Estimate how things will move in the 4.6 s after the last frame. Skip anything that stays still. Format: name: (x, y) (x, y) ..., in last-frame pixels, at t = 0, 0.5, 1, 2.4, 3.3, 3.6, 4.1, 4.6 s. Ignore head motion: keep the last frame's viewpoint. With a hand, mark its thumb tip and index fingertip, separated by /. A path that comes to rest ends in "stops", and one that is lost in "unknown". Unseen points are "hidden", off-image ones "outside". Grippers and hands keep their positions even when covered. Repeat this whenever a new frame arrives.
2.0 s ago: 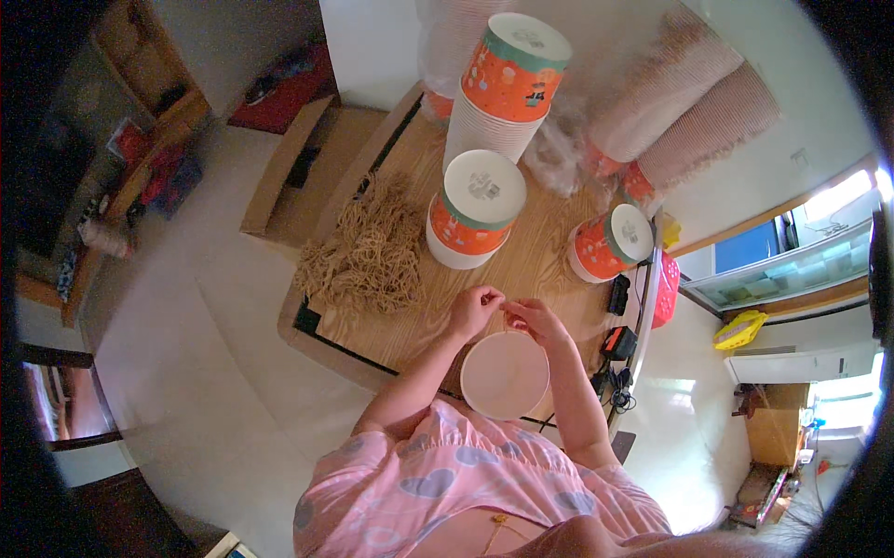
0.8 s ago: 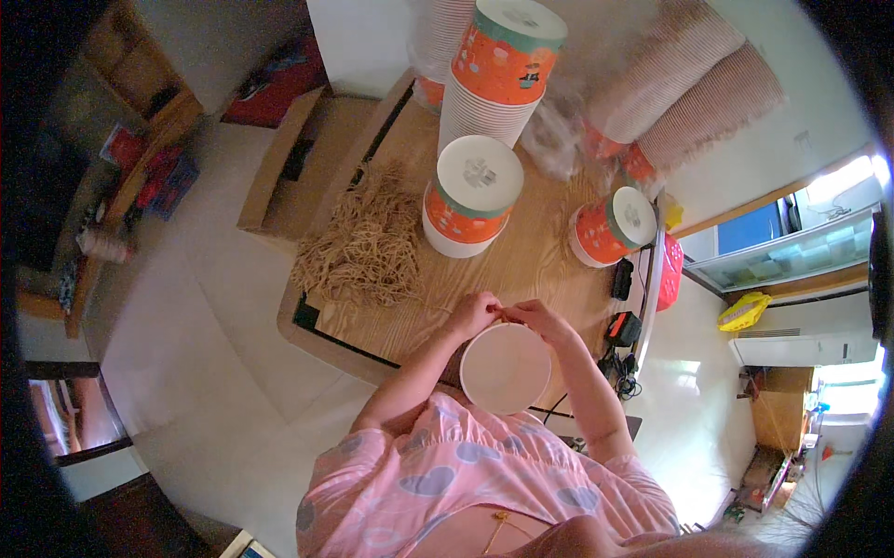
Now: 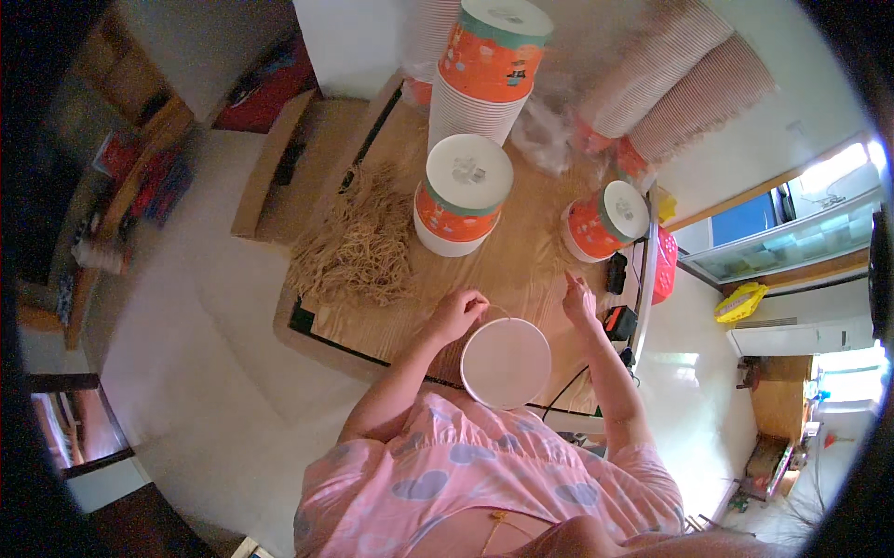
paper tub with white interior: (506, 363) (477, 330) (479, 328) (506, 348) (518, 348) (503, 344) (498, 348) (511, 364)
piece of brown twine: (499, 310) hidden hidden (475, 360) (481, 379) (480, 376) (485, 362) (533, 363)
left hand: (490, 313)/(486, 310) (446, 298)/(440, 299) (417, 319)/(411, 309) (419, 338)/(436, 319) (465, 356)/(461, 352) (455, 381)/(453, 381) (449, 376)/(448, 379) (449, 375)/(449, 373)
right hand: (567, 295)/(564, 273) (533, 340)/(529, 328) (508, 411)/(497, 395) (503, 308)/(489, 299) (528, 374)/(528, 372) (519, 365)/(522, 362) (544, 351)/(543, 351) (622, 334)/(621, 332)

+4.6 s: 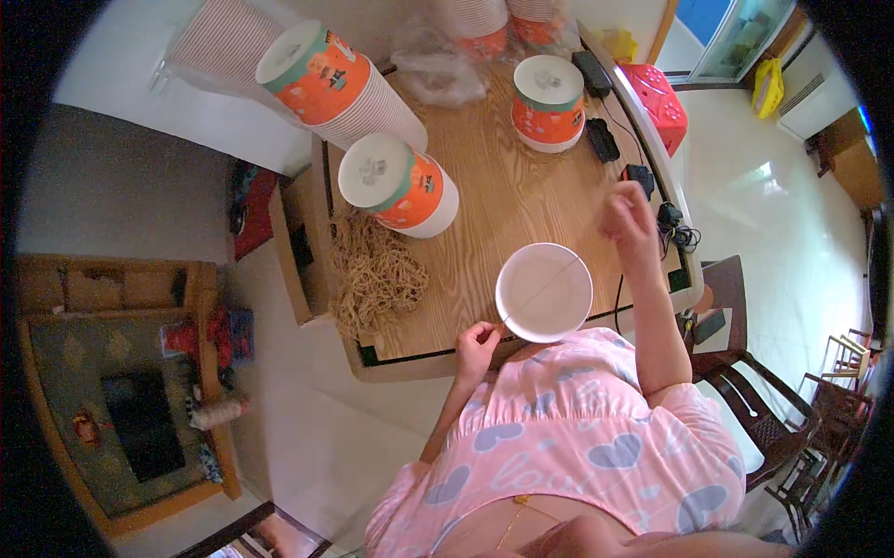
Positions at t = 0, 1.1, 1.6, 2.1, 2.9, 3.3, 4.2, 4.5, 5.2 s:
piece of brown twine: (550, 283) (505, 321) (501, 323) (526, 295) (542, 292) (558, 299) (573, 295) (577, 298) (583, 280)
left hand: (497, 333)/(497, 331) (502, 327)/(501, 323) (505, 327)/(500, 323) (525, 311)/(507, 274) (535, 287)/(536, 267) (554, 301)/(555, 290) (566, 297)/(566, 297) (569, 301)/(571, 299) (576, 283)/(576, 281)
right hand: (606, 204)/(604, 202) (508, 326)/(512, 320) (506, 330)/(506, 324) (532, 303)/(517, 289) (551, 304)/(549, 290) (561, 306)/(563, 304) (582, 300)/(584, 297) (585, 302)/(588, 291) (611, 264)/(607, 274)

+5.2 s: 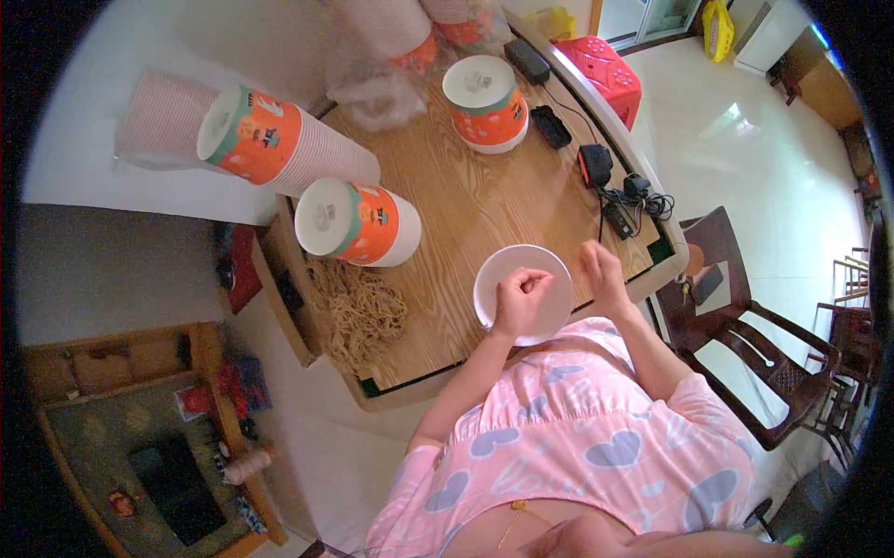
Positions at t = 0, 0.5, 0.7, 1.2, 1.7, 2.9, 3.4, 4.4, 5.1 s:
paper tub with white interior: (522, 294) (522, 294) (523, 294) (521, 295) (518, 295) (509, 313) (510, 310) (530, 297) (535, 294)
piece of brown twine: (556, 276) (554, 267) (556, 268) (556, 266) (553, 267) (521, 258) (487, 251) (497, 254) (498, 249)
left hand: (549, 281)/(549, 279) (548, 273)/(546, 271) (550, 273)/(547, 271) (551, 271)/(547, 270) (548, 270)/(545, 268) (517, 265)/(514, 260) (489, 259)/(491, 254) (493, 254)/(493, 252) (501, 252)/(502, 251)
right hand: (581, 254)/(579, 265) (571, 257)/(564, 253) (571, 258)/(563, 255) (565, 263)/(560, 262) (562, 267)/(558, 267) (531, 261)/(529, 254) (490, 251)/(486, 245) (484, 243)/(492, 243) (481, 228)/(483, 234)

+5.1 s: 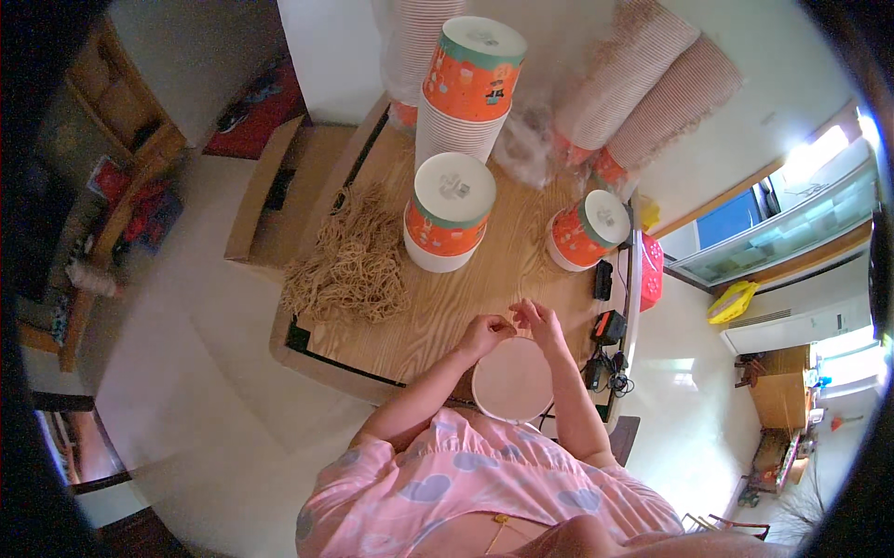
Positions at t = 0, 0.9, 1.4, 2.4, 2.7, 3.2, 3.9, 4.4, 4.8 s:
piece of brown twine: (514, 328) (517, 331) (505, 335) (505, 333) (505, 330) (506, 333) (505, 339) (496, 334) (494, 337)
left hand: (512, 331)/(510, 331) (509, 331)/(505, 330) (495, 332)/(490, 332) (489, 329)/(496, 328) (494, 329)/(505, 327) (502, 338)/(504, 330) (500, 328)/(499, 326) (495, 318)/(499, 321) (492, 320)/(496, 320)
right hand: (521, 304)/(514, 309) (525, 311)/(530, 321) (517, 323)/(516, 323) (519, 321)/(520, 321) (517, 322)/(517, 321) (515, 324)/(515, 325) (512, 326)/(513, 326) (510, 327)/(510, 322) (508, 332)/(506, 322)

